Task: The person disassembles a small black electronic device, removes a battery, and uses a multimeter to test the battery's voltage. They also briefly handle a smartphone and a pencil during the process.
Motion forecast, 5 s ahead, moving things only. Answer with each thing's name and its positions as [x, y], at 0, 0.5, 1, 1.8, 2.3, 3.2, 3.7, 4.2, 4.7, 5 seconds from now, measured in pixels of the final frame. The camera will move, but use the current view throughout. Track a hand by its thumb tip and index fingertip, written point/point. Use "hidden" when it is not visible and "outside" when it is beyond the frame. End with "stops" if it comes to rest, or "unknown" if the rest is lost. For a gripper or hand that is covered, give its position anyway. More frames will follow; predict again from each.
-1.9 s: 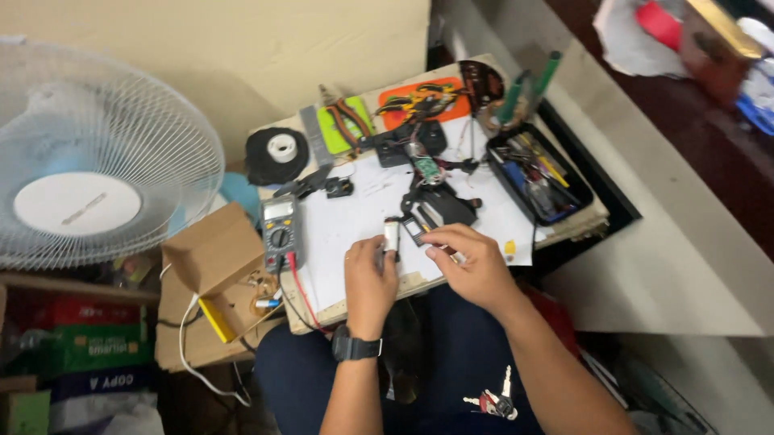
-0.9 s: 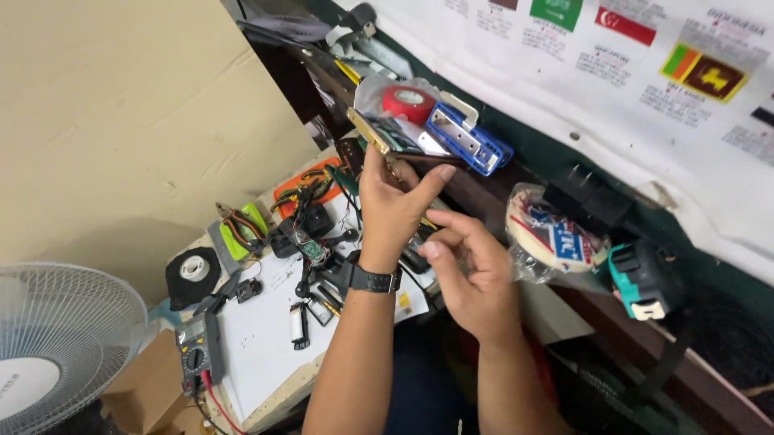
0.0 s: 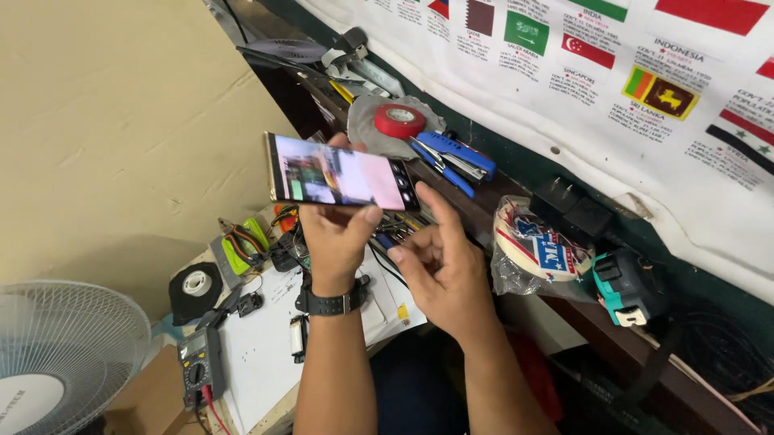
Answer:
gold-edged smartphone: [342, 174] [346, 201] [337, 206] [263, 276] [312, 182] [405, 120] hidden hidden hidden hidden
left hand: [387, 199]/[343, 151] [391, 233]/[350, 164] [381, 242]/[341, 171] [302, 280]/[293, 236] [335, 174]/[362, 169] [330, 239]/[345, 224] [332, 301]/[334, 281] [270, 372]/[265, 358] [286, 350]/[281, 334] [289, 345]/[281, 328]
right hand: [399, 248]/[422, 190] [397, 258]/[419, 198] [385, 267]/[409, 203] [319, 314]/[325, 263] [367, 222]/[370, 188] [434, 145]/[438, 118] [338, 286]/[334, 273] [295, 341]/[279, 346] [302, 332]/[288, 334] [302, 322]/[290, 322]

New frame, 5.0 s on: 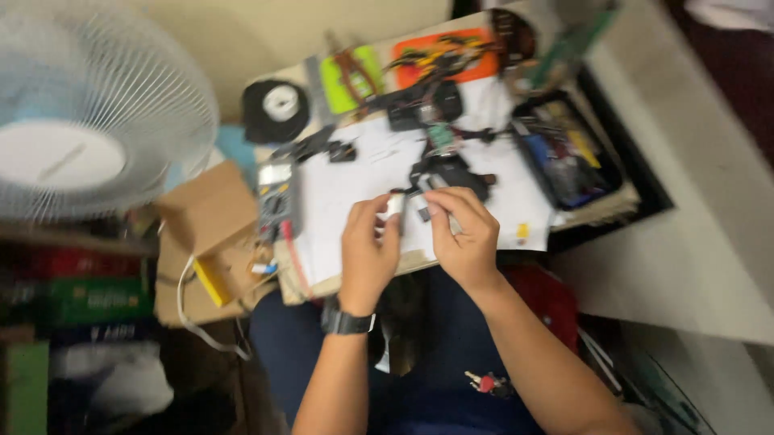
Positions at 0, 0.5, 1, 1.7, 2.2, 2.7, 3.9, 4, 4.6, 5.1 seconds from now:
small white battery: [394, 207] hidden hidden hidden [396, 217] hidden [384, 212] [373, 214] [359, 216] [351, 219]
black battery casing: hidden hidden hidden hidden [396, 238] hidden hidden [362, 233] [364, 217] [355, 219]
left hand: [394, 219]/[389, 198] [574, 193]/[560, 228] [498, 207]/[597, 159] [278, 201]/[315, 129] [266, 203]/[317, 146] [313, 192]/[368, 141] [394, 225]/[374, 201] [379, 226]/[360, 204] [366, 230]/[353, 217] [367, 233]/[352, 215]
right hand: [434, 203]/[423, 198] [683, 220]/[672, 211] [648, 265]/[597, 150] [414, 161]/[358, 131] [511, 142]/[440, 107] [535, 149]/[466, 119] [416, 214]/[410, 203] [425, 209]/[418, 200] [377, 220]/[373, 195] [372, 232]/[362, 204]

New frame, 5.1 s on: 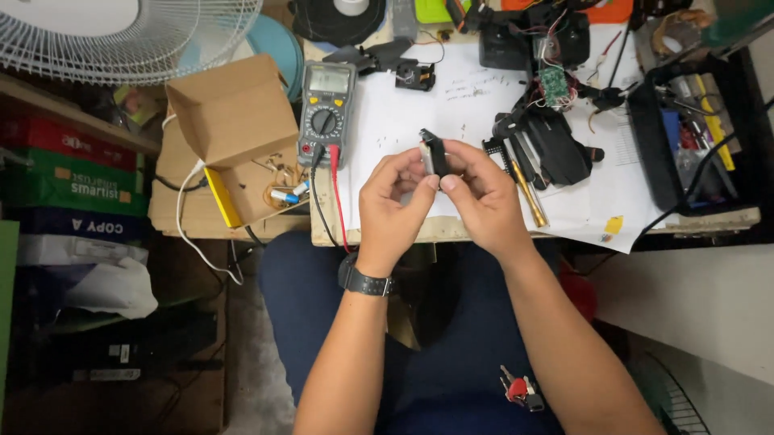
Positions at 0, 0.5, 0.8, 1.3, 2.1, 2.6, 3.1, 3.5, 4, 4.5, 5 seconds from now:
small white battery: [426, 155] [425, 160] [425, 162] [416, 158] [414, 162] [414, 161] [401, 158] [434, 174] [518, 254] [498, 289] [493, 282]
black battery casing: [437, 155] [434, 162] [435, 162] [427, 159] [442, 153] [448, 150] [438, 178] [438, 182] stops
left hand: [433, 177]/[420, 151] [429, 179]/[422, 164] [430, 178]/[423, 162] [431, 171]/[417, 156] [415, 165]/[422, 148] [411, 164]/[421, 147] [396, 160]/[410, 144] [444, 182]/[426, 161] [479, 273]/[473, 234] [488, 282]/[482, 249] [464, 261]/[469, 244]
right hand: [445, 177]/[442, 138] [447, 177]/[443, 150] [448, 175]/[440, 152] [436, 187]/[437, 151] [465, 167]/[453, 142] [470, 165]/[461, 142] [458, 178]/[451, 167] [439, 187]/[449, 161] [516, 258]/[523, 236] [515, 272]/[491, 254] [512, 270]/[491, 253]

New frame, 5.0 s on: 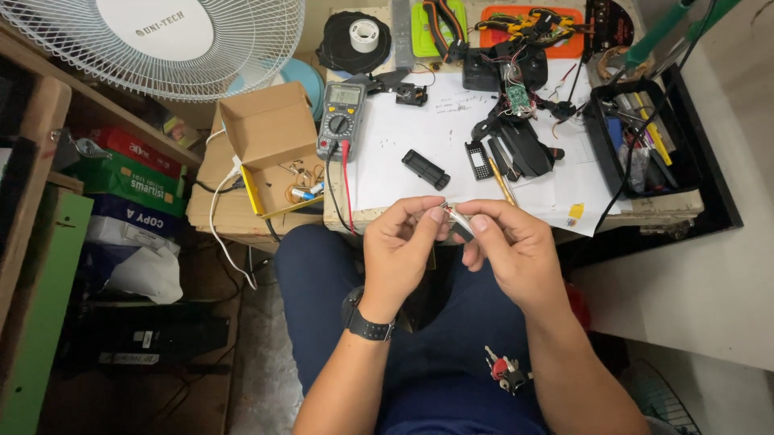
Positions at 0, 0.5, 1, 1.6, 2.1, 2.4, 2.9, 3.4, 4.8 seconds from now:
small white battery: [460, 222] [461, 221] [457, 216] [457, 213] [452, 215] [450, 215] [450, 209] [445, 207] [396, 192]
black battery casing: [426, 169] [426, 169] [426, 169] [426, 169] [426, 169] [426, 169] [426, 169] [426, 169] [484, 174]
left hand: [439, 212]/[443, 199] [440, 211]/[443, 200] [443, 215]/[441, 197] [438, 210]/[439, 194] [432, 206]/[437, 192] [431, 206]/[434, 194] [445, 213]/[440, 204] [447, 215]/[436, 207] [404, 201]/[386, 202]
right hand: [477, 219]/[462, 209] [479, 216]/[465, 207] [473, 215]/[460, 204] [469, 218]/[466, 188] [460, 220]/[456, 198] [457, 220]/[455, 203] [456, 217]/[455, 204] [454, 214]/[454, 204] [486, 178]/[482, 166]

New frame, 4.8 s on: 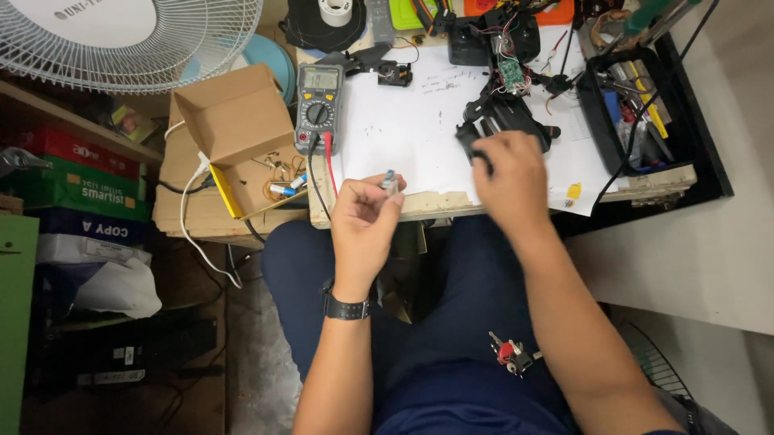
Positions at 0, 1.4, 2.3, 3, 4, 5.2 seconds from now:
small white battery: [391, 186] [421, 188] [427, 176] hidden [421, 165] [421, 165]
black battery casing: [480, 157] [493, 144] stops
left hand: [400, 196]/[381, 198] [414, 198]/[417, 199] [417, 164]/[442, 160] [349, 148]/[291, 113] [346, 149]/[295, 124] [349, 152]/[292, 121]
right hand: [481, 161]/[477, 149] [438, 190]/[433, 171] [430, 190]/[431, 185] [374, 117]/[366, 113] [320, 120]/[334, 118] [333, 107]/[328, 105]

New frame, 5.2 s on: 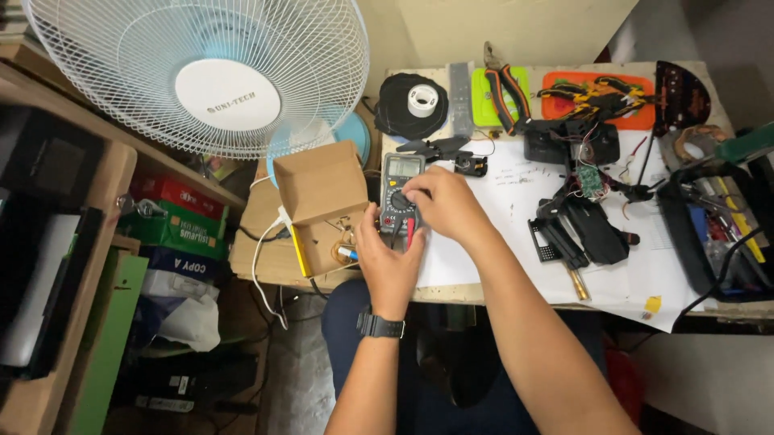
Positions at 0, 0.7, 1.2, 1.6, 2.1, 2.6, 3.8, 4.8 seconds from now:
red and black test leads: [403, 236] [403, 236] [403, 236] [403, 236] [403, 236] [403, 236] [418, 323] [457, 301]
left hand: [420, 235]/[373, 204] [417, 235]/[373, 204] [420, 236]/[374, 205] [421, 238]/[373, 206] [421, 236]/[374, 206] [421, 236]/[373, 205] [427, 324]/[427, 329] [448, 285]/[471, 280]
right hand: [410, 193]/[405, 190] [401, 199]/[399, 196] [400, 198]/[396, 196] [399, 181]/[393, 181] [399, 201]/[396, 202] [431, 230]/[419, 219] [436, 350]/[428, 321] [501, 367]/[487, 332]

